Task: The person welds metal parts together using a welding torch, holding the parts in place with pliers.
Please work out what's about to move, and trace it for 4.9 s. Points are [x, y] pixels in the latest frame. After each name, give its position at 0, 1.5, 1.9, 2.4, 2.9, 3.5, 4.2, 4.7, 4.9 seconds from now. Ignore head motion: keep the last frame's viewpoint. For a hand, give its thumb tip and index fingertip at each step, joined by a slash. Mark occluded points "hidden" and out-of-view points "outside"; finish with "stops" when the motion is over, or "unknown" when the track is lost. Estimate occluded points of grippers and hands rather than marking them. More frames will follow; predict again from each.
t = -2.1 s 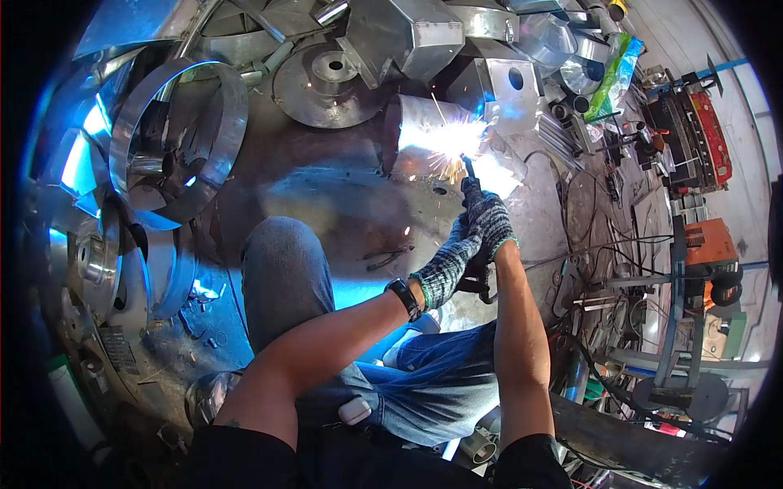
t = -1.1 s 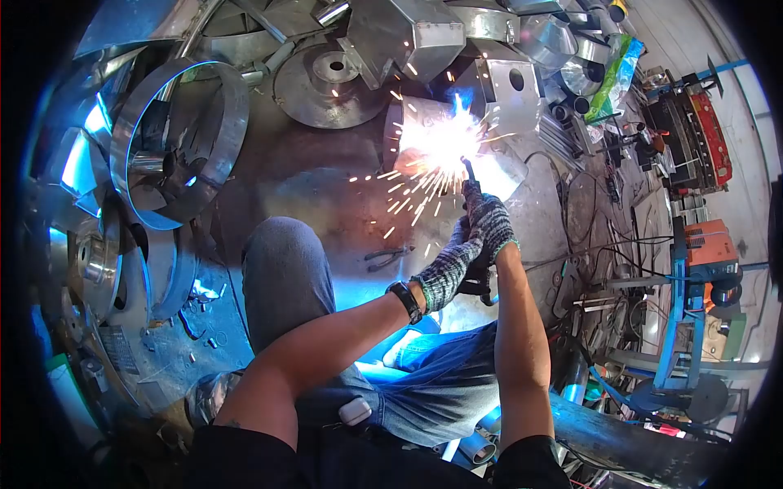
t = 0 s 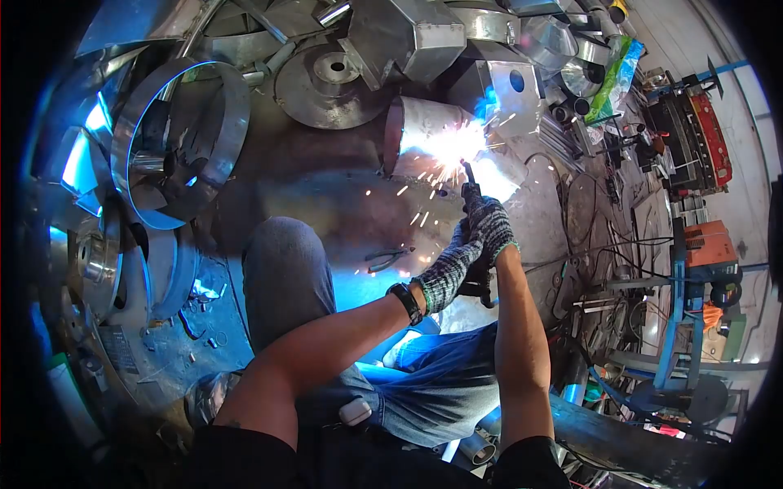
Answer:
left hand: [479, 237]/[481, 226] [479, 239]/[481, 228] [479, 238]/[480, 228] [478, 240]/[483, 236] [478, 241]/[485, 242] stops
right hand: [462, 195]/[468, 199] [460, 193]/[469, 206] [461, 193]/[467, 202] [451, 204]/[467, 209] [458, 193]/[467, 209] [459, 195]/[468, 210] [460, 193]/[466, 208] [459, 224]/[470, 193] [458, 196]/[468, 212]

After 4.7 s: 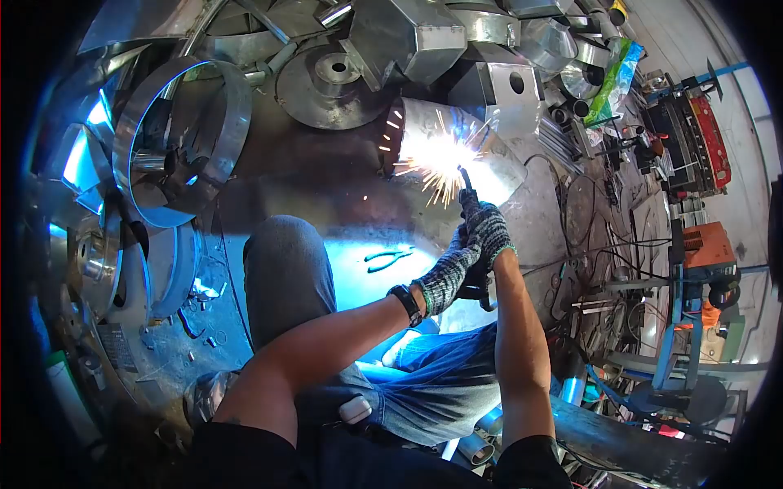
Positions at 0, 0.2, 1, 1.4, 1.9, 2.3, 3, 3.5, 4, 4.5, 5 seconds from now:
right hand: [459, 224]/[470, 194] [458, 196]/[467, 213] [462, 229]/[468, 194] [459, 196]/[466, 214] [458, 198]/[466, 214] [451, 204]/[465, 210] [456, 200]/[466, 215] [458, 199]/[466, 218] [459, 219]/[463, 199] [459, 202]/[465, 219] [463, 225]/[464, 200]

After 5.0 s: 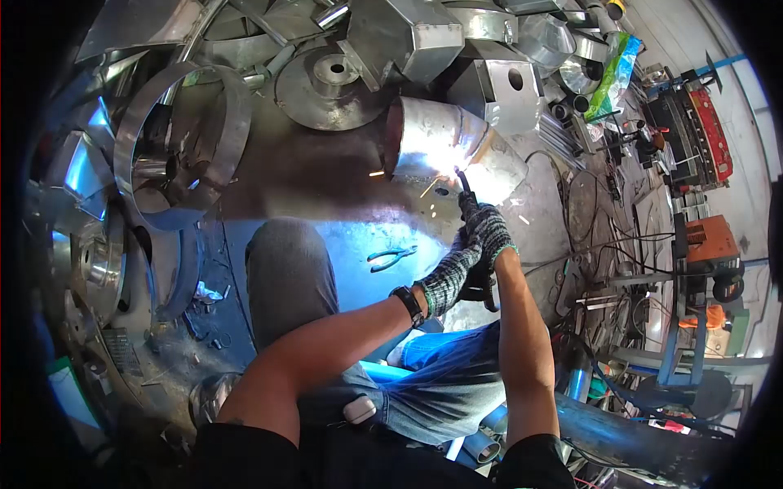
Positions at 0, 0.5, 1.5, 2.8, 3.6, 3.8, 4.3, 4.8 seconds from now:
black welding torch: [469, 208] [468, 207] [467, 209] [468, 211] [581, 226] [588, 239] stops
left hand: [477, 245]/[487, 248] [477, 246]/[487, 248] [476, 248]/[488, 254] [475, 248]/[487, 255] [492, 230]/[510, 240] [468, 221]/[479, 233] [404, 142]/[393, 148] [449, 142]/[444, 134]
right hand: [464, 221]/[464, 196] [456, 210]/[467, 212] [457, 237]/[466, 205] [455, 217]/[465, 203] [581, 214]/[566, 214] [592, 226]/[576, 232] [595, 230]/[583, 238] [588, 242]/[586, 239]

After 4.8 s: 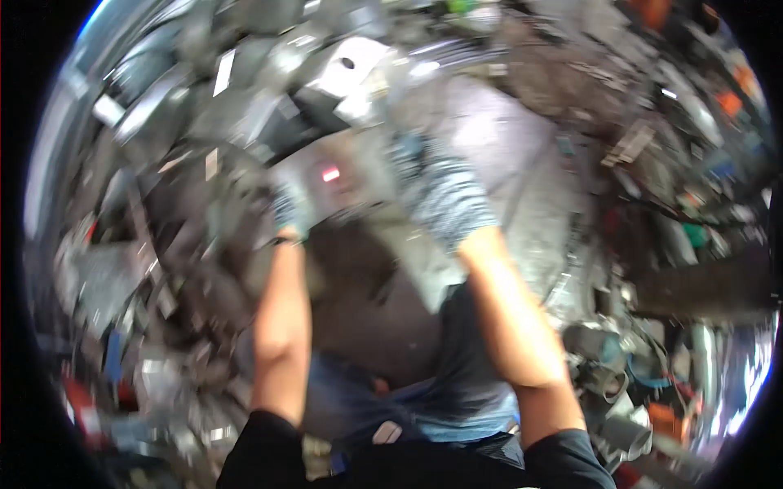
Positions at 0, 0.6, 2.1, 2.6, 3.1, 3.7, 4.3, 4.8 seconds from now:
black welding torch: [409, 152] [395, 150] [383, 170] [337, 195] [343, 189] [340, 203] stops
steel pipe elbow: [336, 174] [321, 180] [336, 181] [329, 177] stops
left hand: [321, 176]/[320, 171] [501, 155]/[505, 147] [257, 192]/[269, 185] [332, 232]/[341, 228] [362, 223]/[363, 203] [351, 233]/[367, 222] stops
right hand: [396, 167]/[412, 157] [383, 177]/[400, 161] [377, 197]/[383, 179] [340, 201]/[342, 190] [333, 188]/[353, 189] [350, 216]/[342, 193] [340, 209]/[353, 202] [341, 209]/[343, 195]

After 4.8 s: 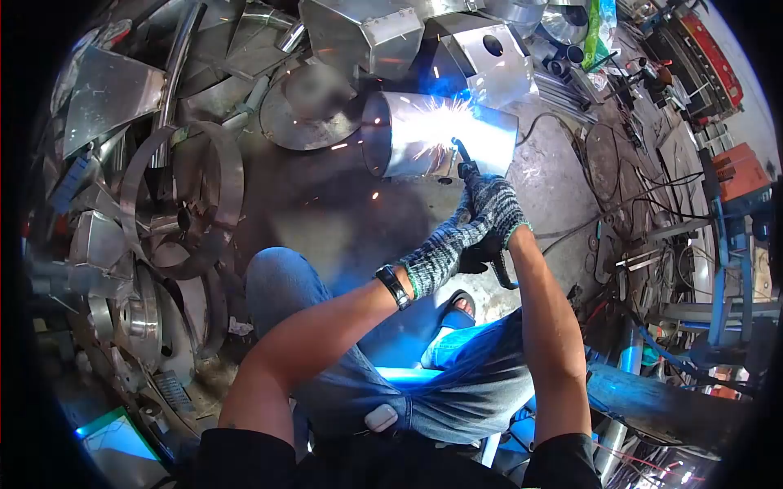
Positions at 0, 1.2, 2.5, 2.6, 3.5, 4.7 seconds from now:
black welding torch: [471, 178] [471, 181] [471, 182] [472, 181] [467, 187] [550, 189]
left hand: [485, 220]/[491, 211] [484, 222]/[492, 220] [489, 227]/[492, 223] [487, 227]/[490, 224] [481, 230]/[489, 232] [471, 191]/[481, 186]
right hand: [463, 184]/[467, 170] [459, 177]/[469, 190] [464, 168]/[468, 193] [463, 169]/[469, 193] [462, 179]/[473, 192] [537, 191]/[529, 178]

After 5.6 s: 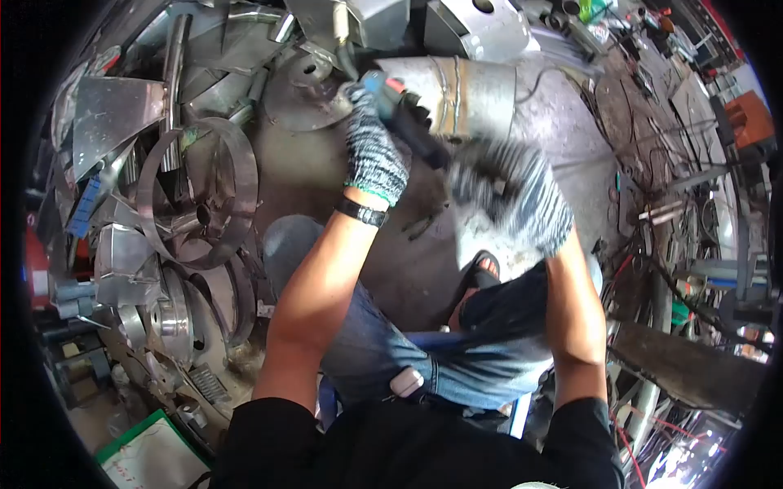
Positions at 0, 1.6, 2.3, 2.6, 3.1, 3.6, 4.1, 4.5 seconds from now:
black welding torch: [394, 108] [351, 100] [411, 147] [429, 147] [424, 140] [432, 140] [434, 135] [435, 144]
pliers: [423, 225] [400, 230] [594, 175] [578, 149] [572, 105] [572, 85] [558, 80] [560, 71]
left hand: [351, 84]/[384, 81] [311, 77]/[308, 92] [361, 91]/[421, 120] [392, 92]/[437, 117] [384, 82]/[430, 130] [392, 82]/[433, 133] [408, 107]/[411, 104] [392, 87]/[430, 139]
right hand: [455, 178]/[451, 156] [406, 246]/[414, 247] [581, 196]/[601, 176] [607, 189]/[619, 159] [624, 166]/[617, 131] [650, 139]/[622, 104] [625, 129]/[607, 103] [638, 130]/[599, 84]

